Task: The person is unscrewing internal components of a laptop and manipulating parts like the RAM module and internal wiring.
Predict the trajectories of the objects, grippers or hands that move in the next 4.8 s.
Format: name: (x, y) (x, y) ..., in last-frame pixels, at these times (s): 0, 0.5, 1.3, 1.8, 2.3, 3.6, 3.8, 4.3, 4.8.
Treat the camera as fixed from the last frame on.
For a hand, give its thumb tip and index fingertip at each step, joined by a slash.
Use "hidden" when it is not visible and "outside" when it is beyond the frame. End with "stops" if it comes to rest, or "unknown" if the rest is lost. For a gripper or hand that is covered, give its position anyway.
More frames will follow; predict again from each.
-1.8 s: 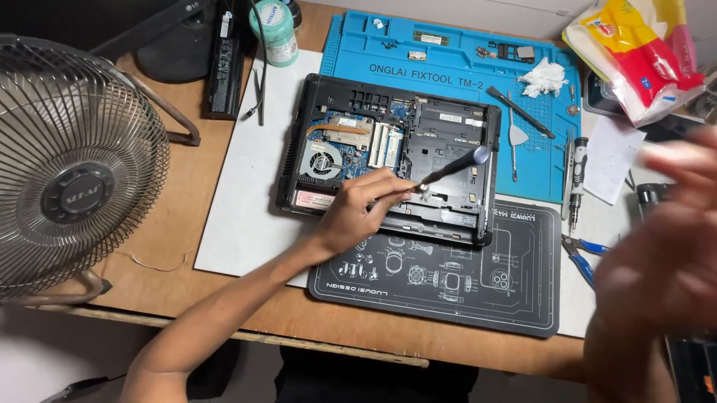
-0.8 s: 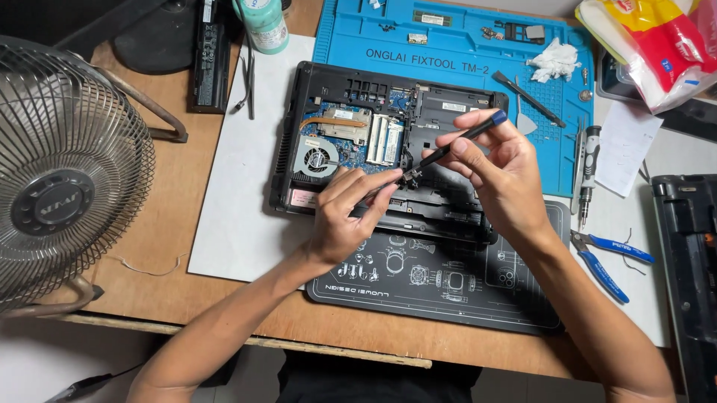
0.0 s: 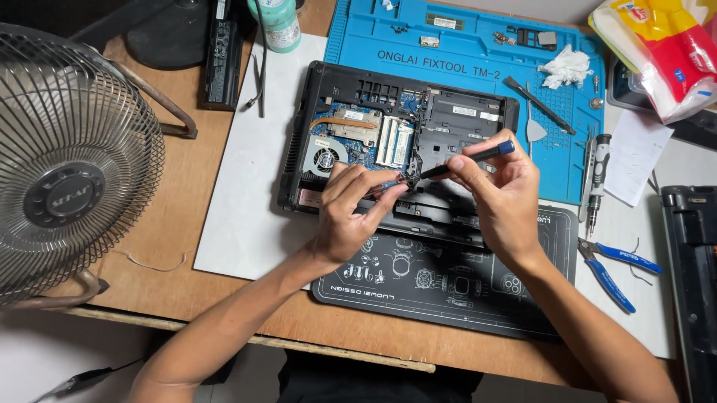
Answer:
black screwdriver with blue cap: (443, 169) (444, 167) (477, 141) (479, 139) (477, 138) (459, 181) (449, 193) (445, 197) (449, 184)
left hand: (404, 188)/(401, 177) (392, 176)/(394, 173) (373, 155)/(375, 153) (371, 153)/(372, 157) (369, 153)/(371, 154) (399, 189)/(397, 169) (403, 195)/(399, 176) (398, 189)/(402, 179) (401, 190)/(402, 181)
right hand: (455, 156)/(467, 151) (453, 161)/(470, 158) (510, 135)/(522, 132) (513, 133)/(526, 128) (511, 134)/(524, 129) (464, 185)/(494, 181) (451, 204)/(480, 198) (447, 209)/(475, 202) (459, 187)/(485, 180)

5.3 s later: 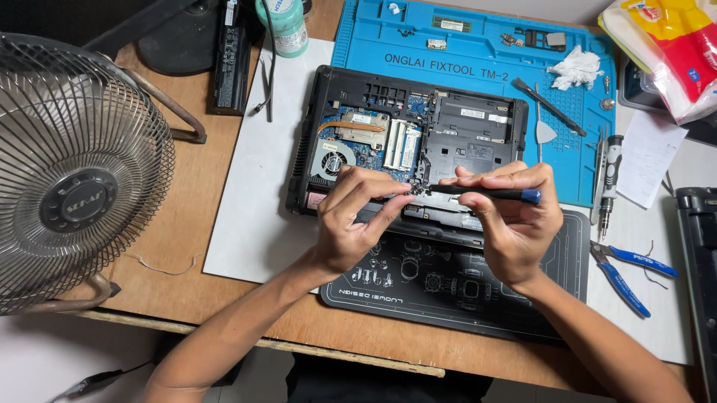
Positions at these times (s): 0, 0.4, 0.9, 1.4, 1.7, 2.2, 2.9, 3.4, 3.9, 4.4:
black screwdriver with blue cap: (455, 189) (461, 178) (527, 137) (537, 231) (526, 237) (617, 206) (605, 199) (582, 204) (583, 204) (556, 212)
left hand: (410, 196)/(409, 188) (400, 190)/(404, 187) (404, 200)/(404, 197) (421, 211)/(423, 210) (431, 221)/(431, 218) (437, 233)/(439, 231) (437, 235)/(440, 232) (437, 236)/(437, 234) (432, 223)/(428, 224) (422, 216)/(418, 211)
right hand: (462, 192)/(489, 187) (478, 174)/(501, 171) (573, 129)/(589, 129) (559, 236)/(545, 217) (538, 241)/(545, 231) (636, 205)/(701, 214) (609, 208)/(669, 200) (598, 208)/(659, 204) (582, 203)/(646, 196) (600, 212)/(642, 207)

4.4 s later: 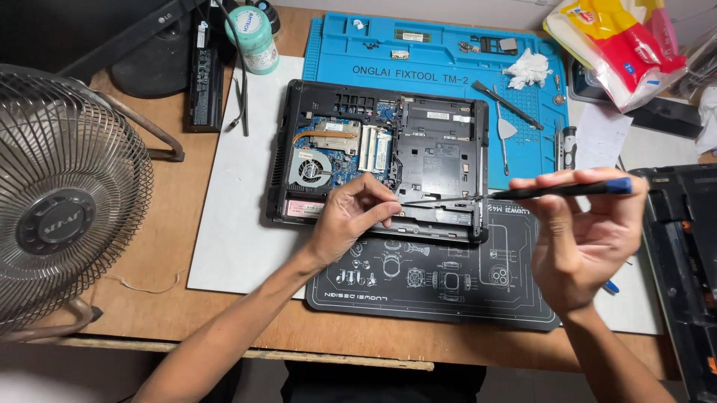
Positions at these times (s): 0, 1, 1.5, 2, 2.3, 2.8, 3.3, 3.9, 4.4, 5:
black screwdriver with blue cap: (513, 195) (497, 193) (507, 186) (495, 193) (494, 190) (548, 171) (551, 138) (540, 129) (537, 129) (515, 123)
left hand: (395, 212)/(390, 207) (391, 206)/(383, 199) (392, 204)/(389, 197) (388, 200)/(379, 192) (393, 206)/(386, 200) (397, 207)/(396, 203) (403, 211)/(405, 205) (402, 211)/(402, 205) stops
right hand: (551, 191)/(585, 182) (532, 192)/(554, 189) (553, 181)/(574, 180) (534, 191)/(558, 189) (530, 186)/(559, 180) (580, 162)/(641, 160) (566, 133)/(609, 119) (556, 117)/(598, 102) (560, 110)/(597, 101) (515, 116)/(562, 79)

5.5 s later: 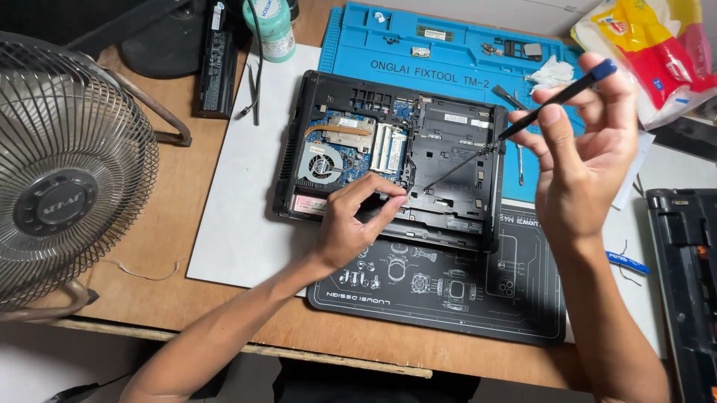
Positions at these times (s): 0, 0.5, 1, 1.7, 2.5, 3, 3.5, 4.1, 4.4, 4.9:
black screwdriver with blue cap: (511, 131) (463, 147) (463, 154) (472, 164) (424, 203) (426, 203) (425, 203) (427, 201) (456, 179) (501, 139)
left hand: (403, 201)/(400, 200) (411, 212)/(407, 206) (420, 226)/(417, 222) (435, 262)/(433, 254) (418, 231)/(413, 233) (421, 230)/(414, 233) (420, 230)/(414, 233) (420, 228)/(414, 229) (408, 216)/(409, 218) (407, 209)/(405, 206)
right hand: (549, 103)/(590, 64) (482, 129)/(489, 103) (478, 133)/(485, 110) (479, 134)/(486, 115) (425, 177)/(422, 152) (425, 176)/(423, 153) (425, 176)/(423, 153) (430, 172)/(427, 148) (466, 150)/(469, 127) (540, 118)/(562, 101)

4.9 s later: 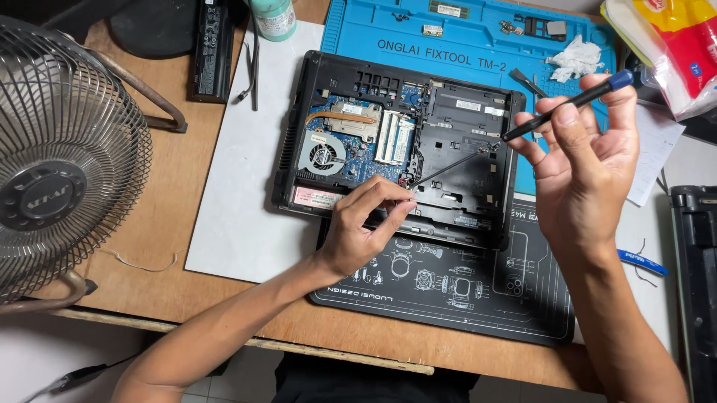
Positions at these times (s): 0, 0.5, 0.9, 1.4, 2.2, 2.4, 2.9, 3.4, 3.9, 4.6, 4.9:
black screwdriver with blue cap: (518, 132) (516, 135) (506, 136) (504, 139) (515, 132) (511, 132) (511, 127) (462, 115) (482, 112) (465, 133) (464, 133)
left hand: (411, 206)/(410, 203) (402, 197)/(400, 200) (399, 194)/(398, 199) (401, 197)/(400, 199) (338, 164)/(353, 137) (273, 112)/(301, 109) (299, 129)/(324, 126) (345, 159)/(341, 146) (364, 165)/(353, 148) (363, 179)/(354, 173) (361, 183)/(350, 178)
right hand: (563, 110)/(590, 91) (561, 114)/(587, 95) (549, 119)/(573, 94) (545, 114)/(566, 100) (557, 110)/(580, 91) (553, 111)/(576, 93) (548, 112)/(584, 86) (503, 97)/(533, 76) (534, 90)/(559, 77) (513, 108)/(534, 100) (514, 111)/(535, 89)

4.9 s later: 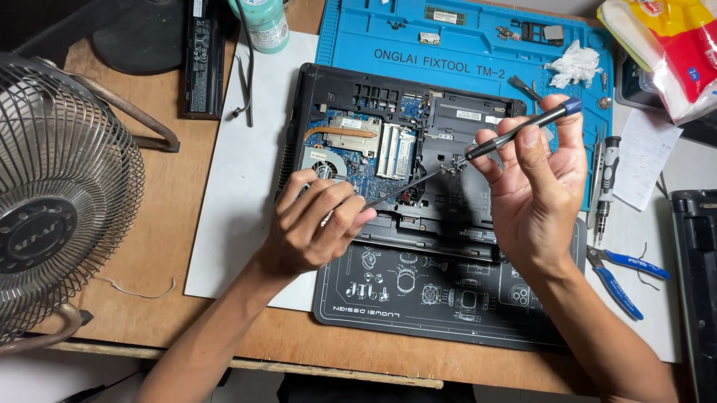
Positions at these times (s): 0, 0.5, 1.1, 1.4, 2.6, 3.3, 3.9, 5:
black screwdriver with blue cap: (475, 153) (475, 153) (431, 166) (422, 178) (405, 197) (407, 196) (410, 202) (486, 182)
left hand: (372, 210)/(360, 205) (372, 209)/(360, 205) (381, 201)/(379, 183) (388, 197)/(384, 180) (369, 190)/(366, 189) (370, 189)/(372, 190) (372, 193)/(374, 193) (348, 175)/(350, 176)
right hand: (529, 133)/(547, 108) (527, 143)/(547, 95) (460, 161)/(476, 144) (447, 174)/(466, 158) (421, 215)/(446, 208) (420, 209)/(451, 209) (424, 213)/(452, 212) (544, 181)/(585, 181)

